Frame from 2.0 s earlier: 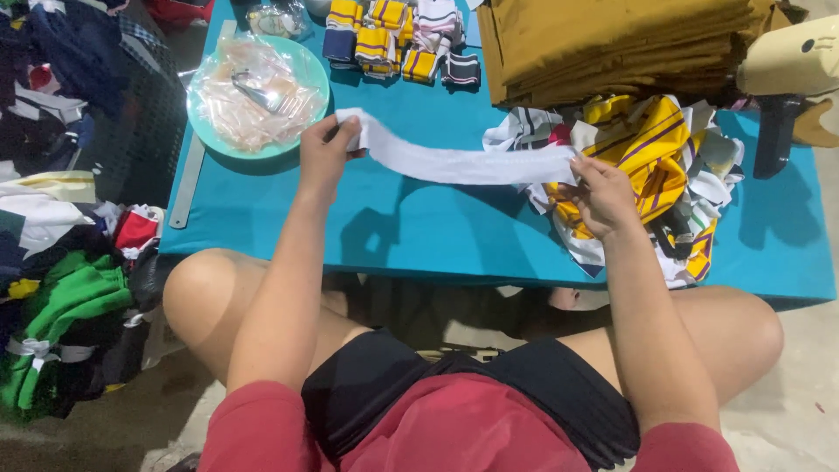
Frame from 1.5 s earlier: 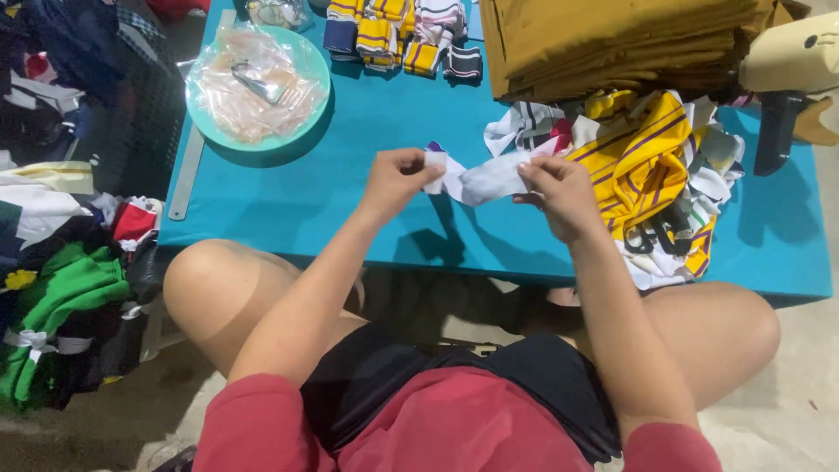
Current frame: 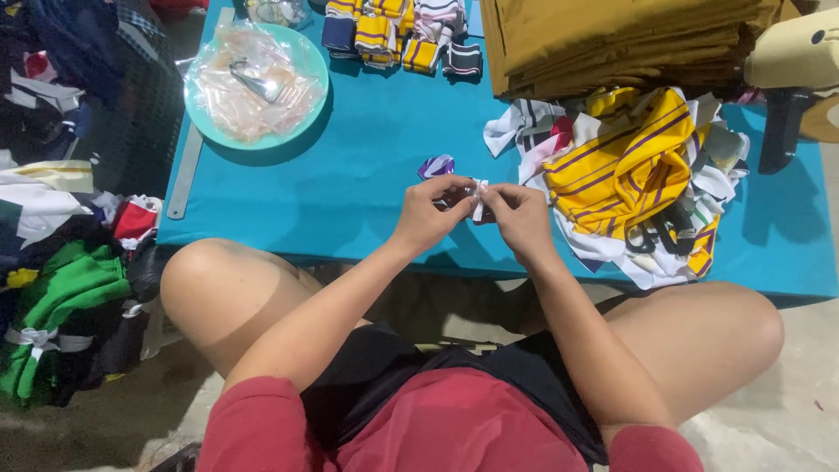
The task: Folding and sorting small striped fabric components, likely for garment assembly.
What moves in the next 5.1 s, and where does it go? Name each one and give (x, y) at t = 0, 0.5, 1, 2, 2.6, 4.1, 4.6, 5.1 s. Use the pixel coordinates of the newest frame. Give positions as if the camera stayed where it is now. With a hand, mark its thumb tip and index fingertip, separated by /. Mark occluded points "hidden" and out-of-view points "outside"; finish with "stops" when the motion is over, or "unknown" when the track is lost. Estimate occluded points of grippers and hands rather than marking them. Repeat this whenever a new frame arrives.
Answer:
purple and white fabric strip: (469, 194) (470, 197) (491, 214) (512, 201) (493, 182) (476, 213) (481, 218) (482, 220)
left hand: (471, 197)/(476, 182) (462, 197)/(472, 175) (471, 214)/(476, 212) (450, 209)/(451, 217) (431, 166)/(421, 152) (470, 208)/(473, 174) (476, 210)/(471, 198) (478, 211)/(477, 212)
right hand: (478, 185)/(471, 193) (479, 189)/(481, 200) (520, 198)/(524, 199) (588, 170)/(583, 169) (569, 173)/(569, 174) (487, 205)/(485, 204) (486, 203)/(483, 204) (473, 210)/(477, 209)

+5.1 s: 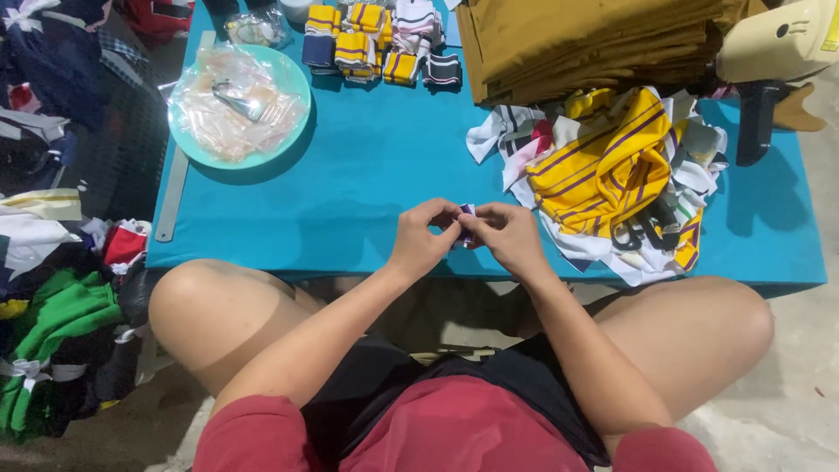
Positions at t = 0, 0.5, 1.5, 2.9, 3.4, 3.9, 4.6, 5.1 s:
purple and white fabric strip: (467, 226) (468, 229) (476, 202) (463, 229) (428, 212) (406, 219) (345, 88) (327, 90)
left hand: (463, 217)/(462, 218) (458, 213)/(469, 207) (448, 199)/(446, 190) (464, 229)/(451, 198) (427, 207)/(423, 200) (396, 218)/(397, 192) (396, 255)/(394, 235) (396, 260)/(390, 241)
right hand: (457, 216)/(461, 215) (466, 213)/(463, 213) (513, 188)/(508, 185) (465, 215)/(465, 218) (440, 217)/(453, 186) (400, 214)/(398, 207) (344, 82)/(347, 81) (323, 88)/(328, 85)

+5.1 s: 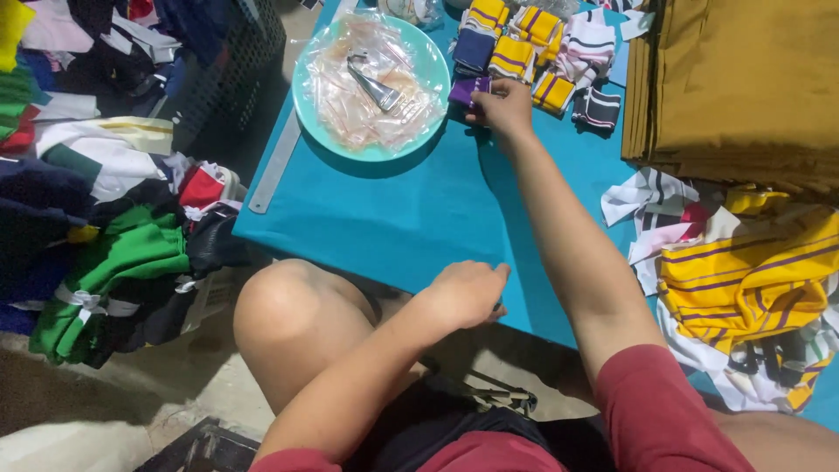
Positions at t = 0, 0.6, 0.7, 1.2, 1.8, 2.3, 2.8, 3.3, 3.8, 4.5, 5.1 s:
long yellow striped fabric: (750, 269) (750, 269) (750, 269) (750, 269) (762, 283) (797, 292) (593, 259) (585, 255) (613, 313) (581, 292) (606, 312)
large black scissors: (763, 357) (763, 357) (763, 357) (763, 357) (763, 357) (833, 338) outside outside outside outside outside
left hand: (501, 310)/(495, 283) (496, 273)/(496, 245) (496, 271)/(493, 245) (548, 306)/(550, 301) (811, 288)/(816, 236) (807, 220)/(779, 238) (491, 218)/(478, 184) (685, 342)/(716, 291) (759, 384)/(791, 383) (633, 315)/(605, 347) (639, 322)/(646, 334)
right hand: (470, 93)/(476, 91) (447, 128)/(460, 87) (470, 136)/(479, 102) (761, 310)/(762, 272) (788, 337)/(824, 324) (807, 352)/(811, 339) outside outside/(838, 284) outside (756, 282)/(790, 280) (718, 391)/(716, 299)

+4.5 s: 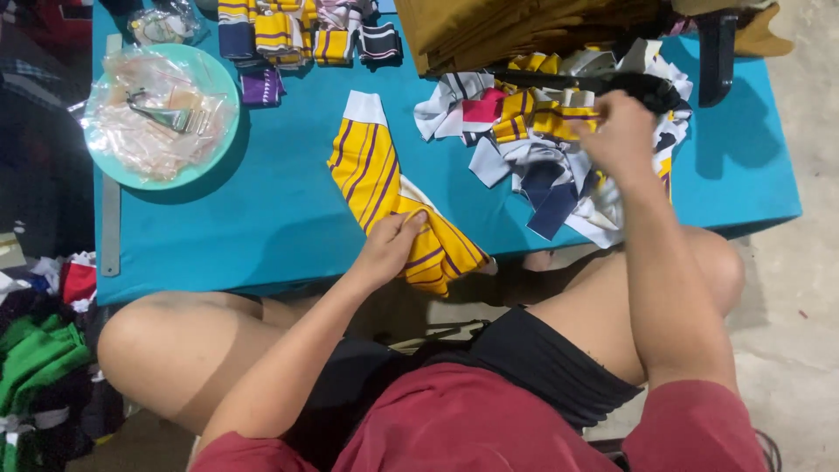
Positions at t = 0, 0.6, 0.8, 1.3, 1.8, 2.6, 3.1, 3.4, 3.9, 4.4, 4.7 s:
long yellow striped fabric: (400, 210) (413, 217) (416, 224) (500, 196) (524, 204) (502, 233) (381, 188) (367, 175) (410, 203) (425, 224) (430, 231)
left hand: (431, 207)/(424, 246) (419, 210)/(435, 218) (400, 217)/(421, 197) (419, 253)/(426, 245) (434, 284)/(428, 273) (416, 331)/(436, 330) (399, 218)/(408, 205) (414, 236)/(416, 216) (440, 256)/(442, 247) (373, 123)/(367, 120) (395, 145)/(387, 133)
right hand: (567, 131)/(591, 117) (493, 236)/(479, 160) (488, 249)/(472, 242) (651, 106)/(641, 103) (699, 92)/(660, 84) (630, 128)/(586, 110) (398, 116)/(390, 48) (412, 192)/(434, 208) (451, 241)/(438, 254) (476, 268)/(437, 270) (454, 286)/(434, 276)

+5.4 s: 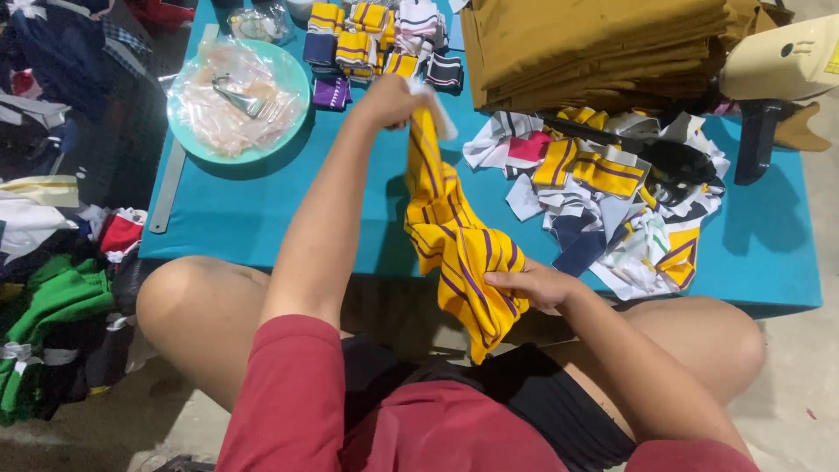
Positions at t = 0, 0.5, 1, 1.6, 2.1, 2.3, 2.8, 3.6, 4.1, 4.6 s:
long yellow striped fabric: (456, 243) (471, 238) (486, 217) (480, 195) (493, 204) (491, 197) (535, 175) (490, 201) (428, 136) (427, 176)
left hand: (431, 94)/(412, 109) (459, 221)/(447, 266) (482, 221)/(491, 228) (438, 220)/(441, 227) (466, 152)/(455, 157) (455, 99)/(460, 84) (440, 161)/(440, 114) (460, 200)/(495, 233) (391, 153)/(388, 118) (393, 212)/(362, 160)
right hand: (488, 276)/(465, 274) (497, 292)/(479, 271) (553, 164)/(509, 182) (524, 235)/(515, 185) (532, 251)/(515, 188) (530, 245)/(514, 200) (559, 217)/(577, 141) (500, 221)/(508, 168) (439, 144)/(472, 62) (478, 178)/(464, 143)

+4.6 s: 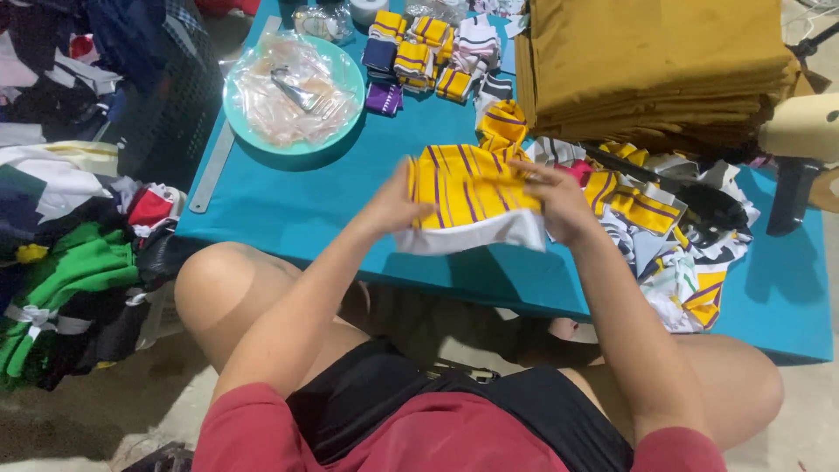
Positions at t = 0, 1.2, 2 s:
left hand: (447, 220)/(418, 166) (594, 216)/(592, 209) (693, 212)/(704, 176)
right hand: (530, 198)/(520, 163) (668, 248)/(666, 224) (747, 216)/(740, 212)

